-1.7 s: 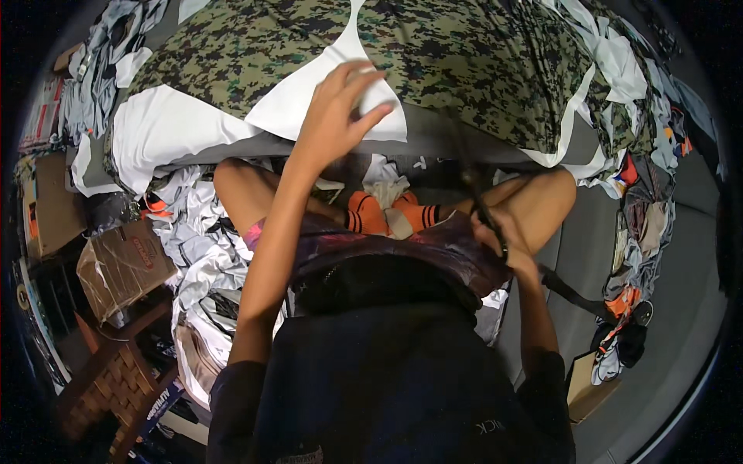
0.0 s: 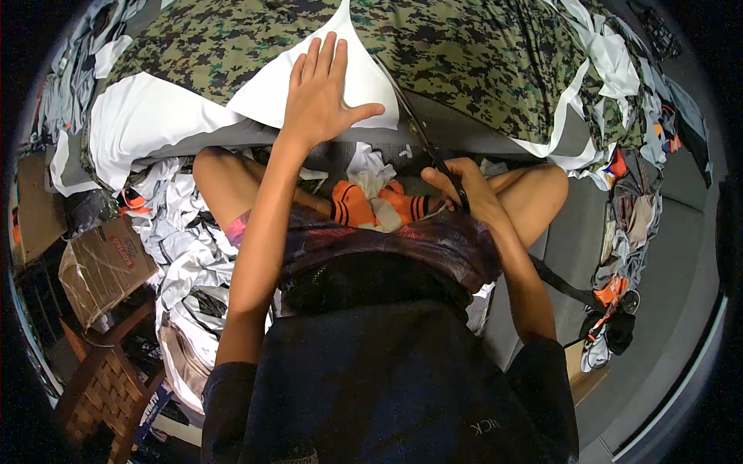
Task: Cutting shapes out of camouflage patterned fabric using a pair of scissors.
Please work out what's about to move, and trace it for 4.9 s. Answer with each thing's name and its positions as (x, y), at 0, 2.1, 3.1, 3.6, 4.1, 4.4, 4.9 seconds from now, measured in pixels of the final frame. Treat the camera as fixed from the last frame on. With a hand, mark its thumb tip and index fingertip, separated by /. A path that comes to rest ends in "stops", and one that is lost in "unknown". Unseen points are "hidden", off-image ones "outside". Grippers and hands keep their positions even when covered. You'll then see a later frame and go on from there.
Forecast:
large black scissors: (428, 147) (436, 146) (431, 144) (425, 132) stops
right hand: (422, 175)/(440, 197) (431, 175)/(456, 198) (432, 173)/(453, 199) (426, 159)/(452, 188) (423, 161)/(450, 186) (421, 161)/(449, 187) (424, 167)/(451, 192)

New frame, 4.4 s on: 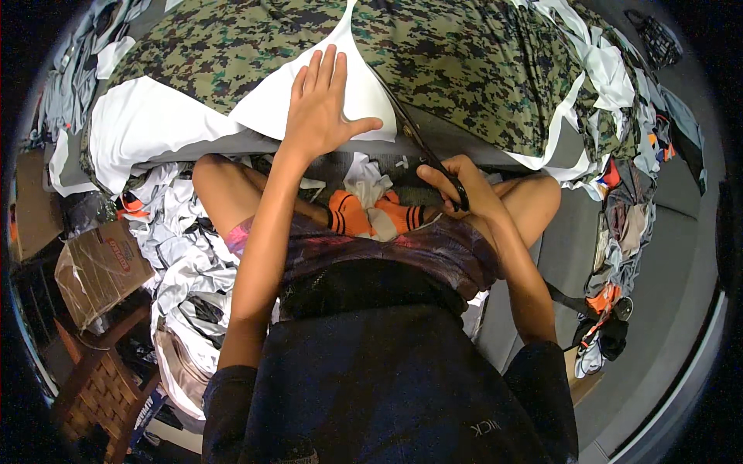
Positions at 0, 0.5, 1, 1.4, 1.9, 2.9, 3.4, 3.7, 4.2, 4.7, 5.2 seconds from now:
large black scissors: (423, 145) (421, 146) (417, 144) (418, 145) (410, 134) (404, 129) (404, 129) (403, 132) (402, 136) (516, 149) (564, 119)
right hand: (418, 174)/(445, 200) (421, 180)/(447, 204) (420, 174)/(441, 206) (421, 180)/(445, 208) (412, 166)/(435, 196) (403, 162)/(428, 192) (401, 160)/(425, 192) unknown

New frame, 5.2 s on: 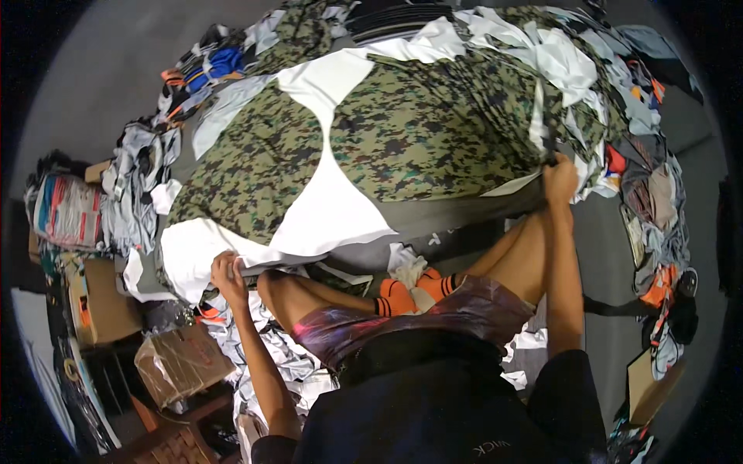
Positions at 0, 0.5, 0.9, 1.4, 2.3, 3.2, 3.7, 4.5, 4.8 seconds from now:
large black scissors: (549, 133) (583, 115) (573, 113) (463, 91) (399, 53) (382, 24) (457, 213) (429, 208) (424, 206)
camouflage and white fabric sheet: (326, 144) (362, 173) (373, 171) (372, 176) (376, 202) (354, 174) (342, 169) (341, 166) (340, 156)
left hand: (234, 263)/(232, 259) (278, 341)/(277, 342) (253, 223)/(251, 211) (204, 210)/(202, 216) (190, 230)/(191, 234) (186, 205)/(183, 200) (347, 221)/(341, 205) (351, 222)/(344, 217) (365, 192)/(335, 157)
right hand: (551, 166)/(554, 157) (580, 143)/(586, 142) (564, 137)/(569, 134) (481, 117)/(486, 110) (419, 77)/(428, 73) (377, 50)/(394, 60) (477, 243)/(493, 244) (455, 232)/(479, 235) (449, 229)/(472, 232)

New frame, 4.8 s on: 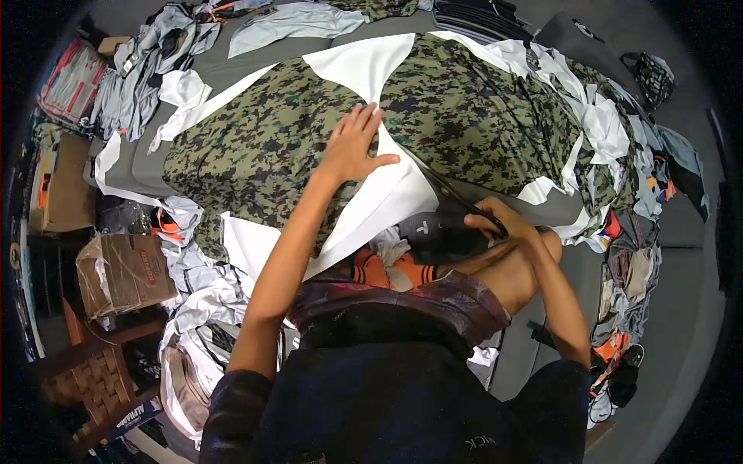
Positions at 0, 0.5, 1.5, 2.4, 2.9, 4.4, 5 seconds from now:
left hand: (397, 155)/(381, 111) (407, 172)/(378, 112) unknown
right hand: (465, 221)/(485, 232) (461, 219)/(482, 231) (460, 221)/(484, 234) (460, 226)/(478, 241) (458, 226)/(483, 242) (445, 216)/(470, 233) (442, 216)/(466, 232)

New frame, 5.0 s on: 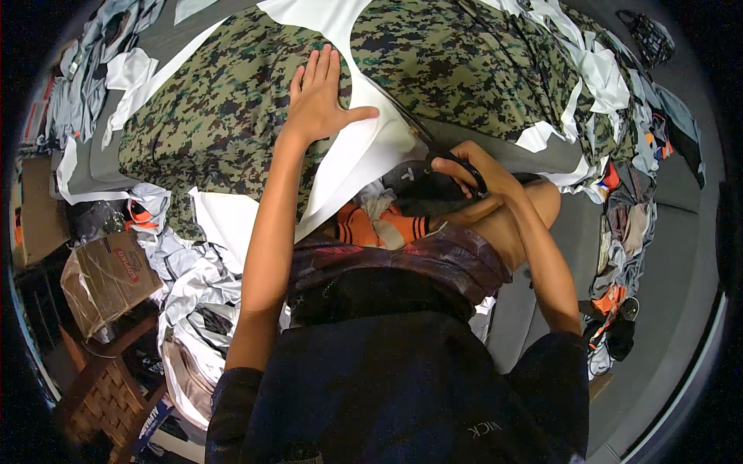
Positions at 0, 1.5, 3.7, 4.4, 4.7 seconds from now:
large black scissors: (426, 137) (422, 144) (403, 135) stops
right hand: (433, 167)/(461, 183) (430, 173)/(455, 198) (405, 157)/(422, 186) (400, 160)/(430, 189) (399, 163)/(427, 192)

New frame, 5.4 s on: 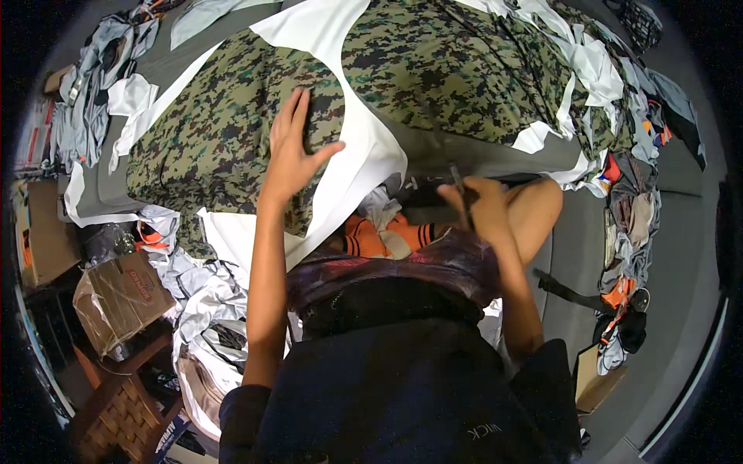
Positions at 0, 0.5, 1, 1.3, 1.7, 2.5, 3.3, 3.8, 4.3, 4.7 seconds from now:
large black scissors: (450, 162) (520, 116) (556, 130) (479, 186) (460, 201) (446, 194) (446, 187) (441, 188) (439, 191) (439, 180)
camouflage and white fabric sheet: (341, 77) (342, 82) (395, 125) (399, 124) (402, 130) (383, 122) (386, 123) (377, 132) (379, 138) (385, 123)
left hand: (347, 145)/(309, 94) (313, 179)/(302, 184) (361, 239)/(362, 239) (388, 127)/(379, 101) (385, 149)/(363, 88) (237, 96)/(228, 92) (387, 37)/(385, 21) (351, 6)/(344, 0) (352, 7)/outside (393, 140)/(363, 84)
right hand: (448, 190)/(458, 199) (521, 138)/(527, 133) (551, 154)/(555, 152) (488, 220)/(489, 223) (469, 247)/(480, 249) (459, 234)/(468, 241) (455, 229)/(470, 237) (455, 229)/(464, 233) (455, 233)/(467, 233) (454, 223)/(467, 226)

